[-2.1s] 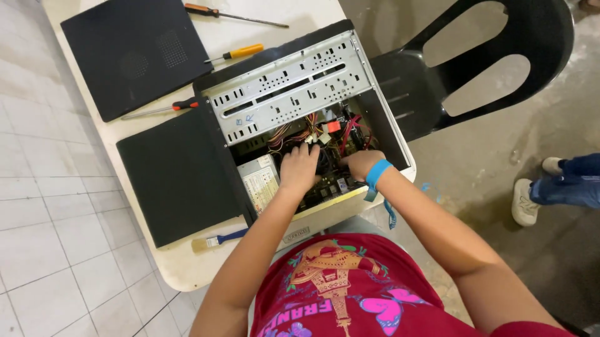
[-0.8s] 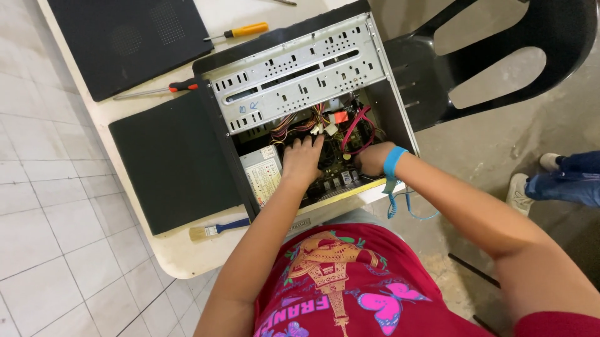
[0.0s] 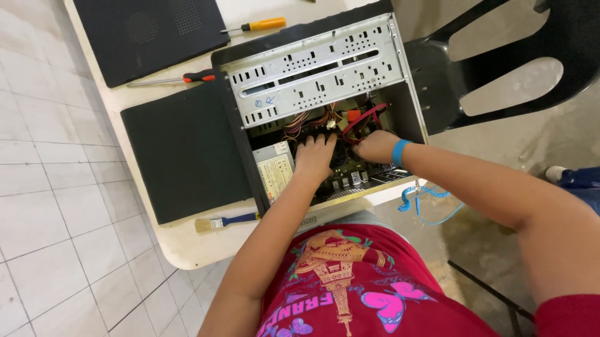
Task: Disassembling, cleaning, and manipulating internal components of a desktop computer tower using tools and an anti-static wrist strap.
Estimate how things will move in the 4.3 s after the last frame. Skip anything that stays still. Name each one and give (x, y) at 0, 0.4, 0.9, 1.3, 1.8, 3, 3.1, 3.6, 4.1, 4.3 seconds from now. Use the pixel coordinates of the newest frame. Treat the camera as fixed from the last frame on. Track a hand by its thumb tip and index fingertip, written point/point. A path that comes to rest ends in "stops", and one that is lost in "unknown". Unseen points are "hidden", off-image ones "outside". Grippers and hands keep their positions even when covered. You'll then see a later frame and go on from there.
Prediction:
silver coin cell battery: hidden hidden (349, 146) (320, 134) (215, 149) (190, 48) (184, 45) (192, 46) stops
red SATA cable: (364, 119) (364, 119) (362, 132) (362, 135) (362, 135) (362, 135) (362, 135) (362, 135) (362, 135) (358, 146)
left hand: (329, 173)/(332, 135) (330, 173)/(332, 136) (349, 154)/(344, 144) (320, 141)/(319, 133) (209, 154)/(213, 149) (186, 47)/(184, 46) (177, 35)/(177, 36) (267, 103)/(256, 82) (293, 140)/(281, 116) (291, 141)/(281, 117)
right hand: (367, 151)/(364, 150) (362, 160)/(360, 154) (361, 148)/(354, 142) (367, 91)/(369, 92) (481, 101)/(471, 104) unknown

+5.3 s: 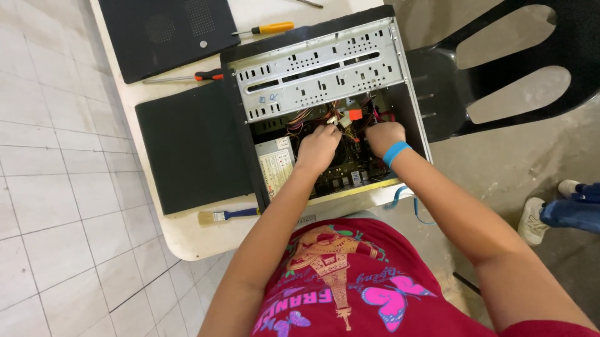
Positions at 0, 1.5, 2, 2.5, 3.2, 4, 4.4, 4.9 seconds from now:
multicolored power cable bundle with orange and white connectors: (341, 119) (342, 113) (352, 110) (357, 105) (357, 107) (331, 107) stops
red SATA cable: (378, 115) (384, 115) (388, 124) stops
left hand: (331, 139)/(336, 138) (349, 133)/(339, 125) (344, 110)/(341, 111) (339, 110)/(343, 100) (339, 109)/(345, 98) (249, 109)/(239, 96) (241, 125)/(229, 127) (238, 125)/(228, 128)
right hand: (378, 141)/(374, 140) (360, 136)/(349, 122) (372, 130)/(360, 128) (373, 141)/(351, 124) (377, 151)/(368, 136) (359, 150)/(358, 142) (309, 162)/(305, 147) (303, 166)/(299, 145)

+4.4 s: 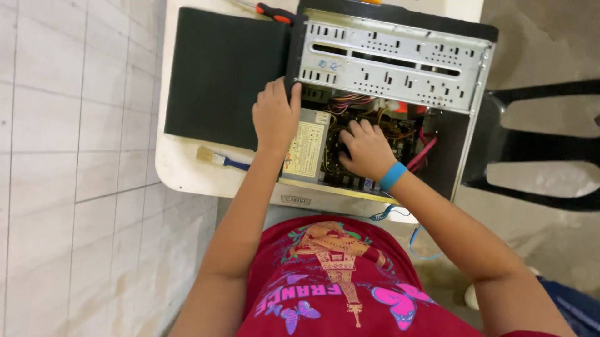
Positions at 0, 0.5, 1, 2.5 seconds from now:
left hand: (300, 85)/(284, 81) (299, 84)/(283, 82) (298, 84)/(284, 81) (342, 118)/(343, 127)
right hand: (343, 153)/(345, 137) (331, 153)/(337, 131) (332, 151)/(336, 131) (383, 132)/(381, 129)

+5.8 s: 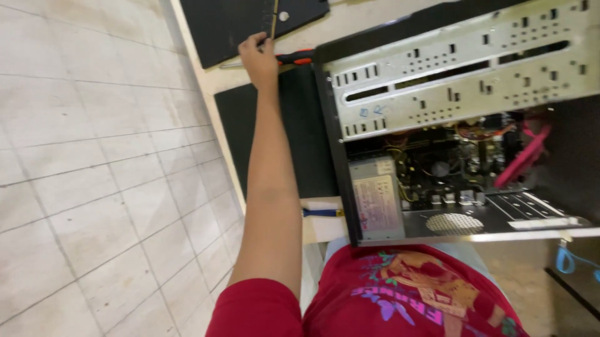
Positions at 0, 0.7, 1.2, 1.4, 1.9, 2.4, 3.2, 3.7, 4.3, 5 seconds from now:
RAM stick: (271, 21) (262, 31) stops
multicolored power cable bundle with orange and white connectors: (480, 129) (480, 129) (480, 129) (480, 129) (480, 129) (480, 129) (480, 129) (480, 129) (461, 139) (446, 187)
left hand: (268, 39)/(266, 33) (299, 117)/(294, 108) (371, 161)/(376, 157) (368, 165)/(376, 161) (411, 172)/(407, 168) (426, 151)/(426, 141) (423, 136)/(429, 138) (422, 138)/(429, 143) (441, 163)/(435, 142) (440, 180)/(426, 167)

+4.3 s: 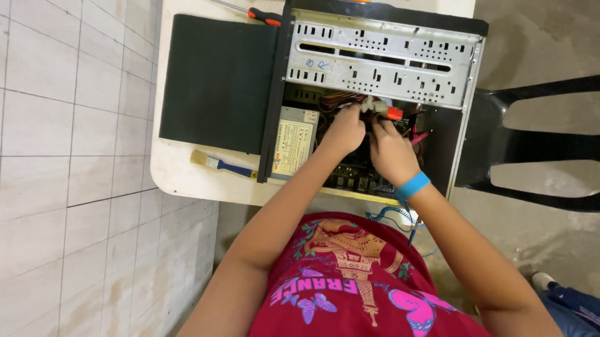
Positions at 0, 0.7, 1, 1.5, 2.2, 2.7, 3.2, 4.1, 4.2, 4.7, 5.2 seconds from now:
multicolored power cable bundle with orange and white connectors: (377, 107) (357, 136) (358, 149) (361, 152) (359, 169) (359, 161) stops
left hand: (359, 120)/(359, 110) (355, 126)/(347, 125) (364, 154)/(342, 152) (371, 125)/(338, 150) (365, 162)/(340, 130) (338, 126)/(338, 127) (336, 116)/(338, 123) (338, 114)/(340, 120) stops
right hand: (373, 138)/(371, 122) (406, 127)/(394, 123) (361, 125)/(367, 113) (362, 118)/(365, 115) (356, 125)/(366, 116) (358, 124)/(367, 117) (361, 128)/(367, 118) (358, 128)/(366, 123) (359, 126)/(367, 122) (355, 120)/(352, 118) (363, 118)/(364, 118)

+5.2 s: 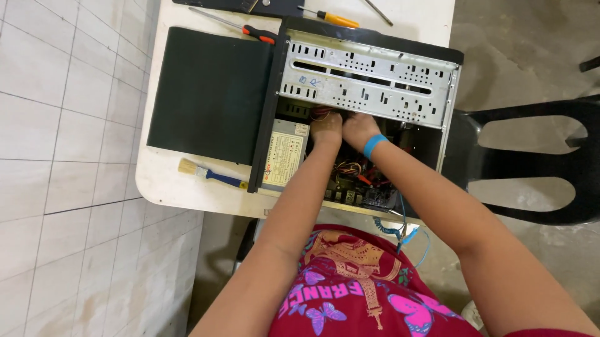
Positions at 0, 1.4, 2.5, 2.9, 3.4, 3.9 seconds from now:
left hand: (328, 124)/(332, 128) (329, 119)/(334, 124) (328, 123)/(333, 127) (327, 120)/(333, 124) (332, 117)/(336, 122) (330, 113)/(334, 116)
right hand: (353, 129)/(354, 130) (351, 126)/(350, 130) (353, 131)/(355, 130) (354, 124)/(356, 126) (354, 127)/(356, 127) (351, 113)/(349, 109)

